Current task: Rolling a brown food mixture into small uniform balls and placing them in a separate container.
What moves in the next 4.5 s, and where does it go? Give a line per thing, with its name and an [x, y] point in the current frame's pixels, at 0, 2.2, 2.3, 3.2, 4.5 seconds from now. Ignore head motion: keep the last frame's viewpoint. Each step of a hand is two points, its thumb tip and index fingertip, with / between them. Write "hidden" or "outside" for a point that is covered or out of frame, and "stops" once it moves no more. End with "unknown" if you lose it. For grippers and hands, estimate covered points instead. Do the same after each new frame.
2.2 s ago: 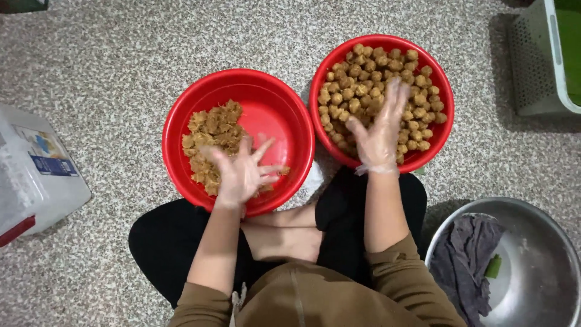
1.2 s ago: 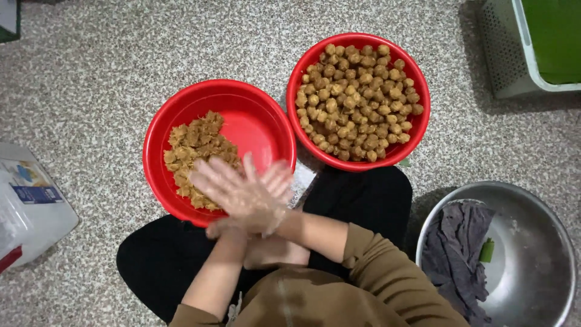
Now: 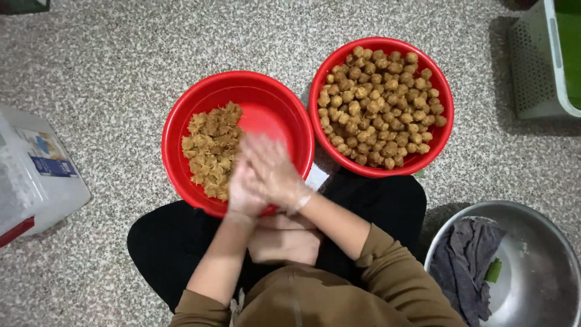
left hand: [228, 150]/[255, 140] [286, 188]/[296, 176] [251, 161]/[273, 148] [232, 156]/[258, 143] [246, 160]/[235, 137]
right hand: [240, 186]/[240, 144] [234, 186]/[232, 138] [247, 183]/[245, 140] [231, 200]/[226, 157] [272, 158]/[279, 125]

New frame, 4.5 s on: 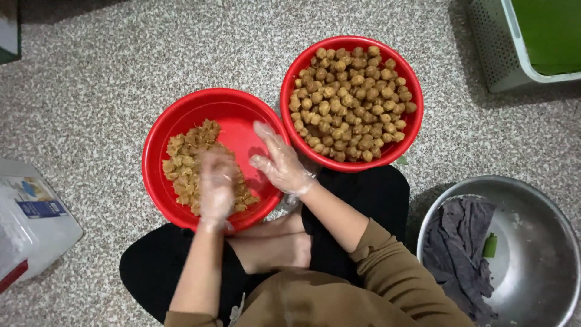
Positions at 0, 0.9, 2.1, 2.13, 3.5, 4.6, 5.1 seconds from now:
left hand: [224, 169]/[211, 148] [206, 169]/[224, 152] [211, 168]/[199, 146] [213, 168]/[200, 146] [236, 171]/[252, 159] [221, 174]/[240, 163] [219, 176]/[234, 159]
right hand: [249, 163]/[252, 130] [218, 218]/[201, 181] [330, 111]/[354, 86] [329, 111]/[351, 86] [222, 211]/[215, 160] [217, 185]/[211, 149] [224, 197]/[211, 171]

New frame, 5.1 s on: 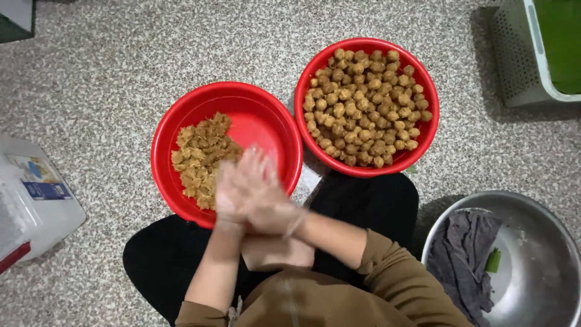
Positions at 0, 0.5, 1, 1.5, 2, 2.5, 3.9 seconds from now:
left hand: [228, 173]/[245, 157] [224, 151]/[230, 137] [245, 165]/[228, 149] [244, 170]/[244, 169] [238, 179]/[233, 152] [237, 172]/[256, 157] [253, 173]/[249, 152]
right hand: [232, 194]/[222, 167] [284, 156]/[284, 134] [332, 123]/[347, 98] [256, 158]/[260, 133] [238, 185]/[233, 148] [217, 217]/[208, 167] [232, 198]/[230, 156]

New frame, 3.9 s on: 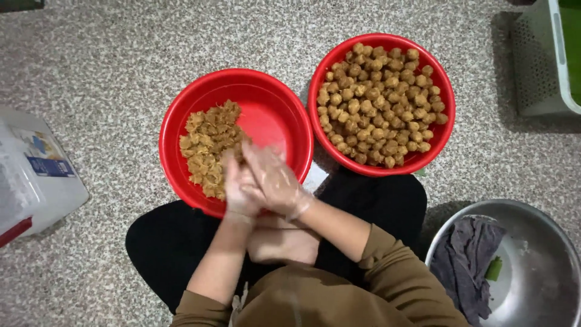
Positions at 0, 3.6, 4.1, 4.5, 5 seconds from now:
left hand: [259, 164]/[257, 142] [226, 143]/[216, 125] [196, 159]/[182, 135] [223, 151]/[215, 141] [230, 155]/[262, 141]
right hand: [238, 189]/[238, 146] [308, 144]/[314, 108] [327, 126]/[341, 102] [271, 152]/[280, 121] [244, 178]/[249, 127]

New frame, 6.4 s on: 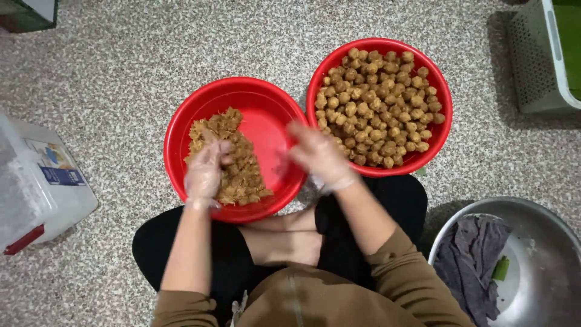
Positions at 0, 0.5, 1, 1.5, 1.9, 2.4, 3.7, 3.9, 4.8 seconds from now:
brown food ball: hidden hidden hidden hidden hidden hidden hidden [307, 203] [346, 164]
left hand: [215, 150]/[222, 144] [208, 160]/[191, 144] [231, 153]/[224, 145] [248, 162]/[267, 155] [238, 161]/[257, 148] [243, 160]/[266, 145] [216, 160]/[238, 148] [233, 162]/[226, 153] [210, 163]/[229, 138]
right hand: [291, 156]/[294, 145] [353, 116]/[373, 94] [297, 139]/[305, 113] [248, 187]/[248, 144] [238, 216]/[226, 174] [221, 212]/[213, 166] [274, 149]/[277, 145] [317, 169]/[324, 168] [313, 196]/[316, 187]

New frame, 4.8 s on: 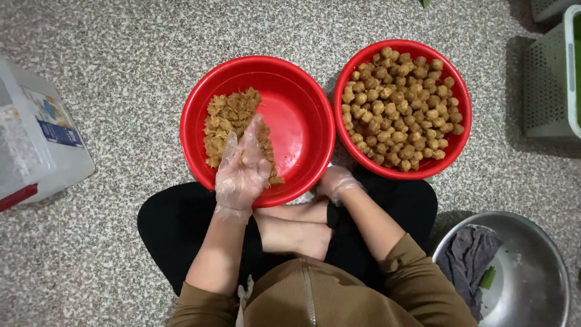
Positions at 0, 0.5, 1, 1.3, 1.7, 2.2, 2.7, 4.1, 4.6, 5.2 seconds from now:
brown food ball: [362, 163] [397, 139] hidden hidden hidden hidden hidden hidden hidden hidden
left hand: [231, 142]/[254, 119] [245, 136]/[229, 133] [252, 147]/[227, 139] [259, 154]/[239, 155] [258, 156]/[237, 157] [268, 152]/[259, 138] [264, 153]/[281, 146] [290, 173]/[309, 161] [241, 136]/[223, 118] [235, 145]/[216, 121]
right hand: [318, 191]/[322, 182] [380, 140]/[385, 133] [383, 132]/[397, 119] [377, 132]/[390, 119] [369, 130]/[379, 119] [291, 157]/[293, 141] [265, 145]/[277, 105] [253, 163]/[257, 124] [330, 131]/[346, 102] [347, 124]/[368, 97]

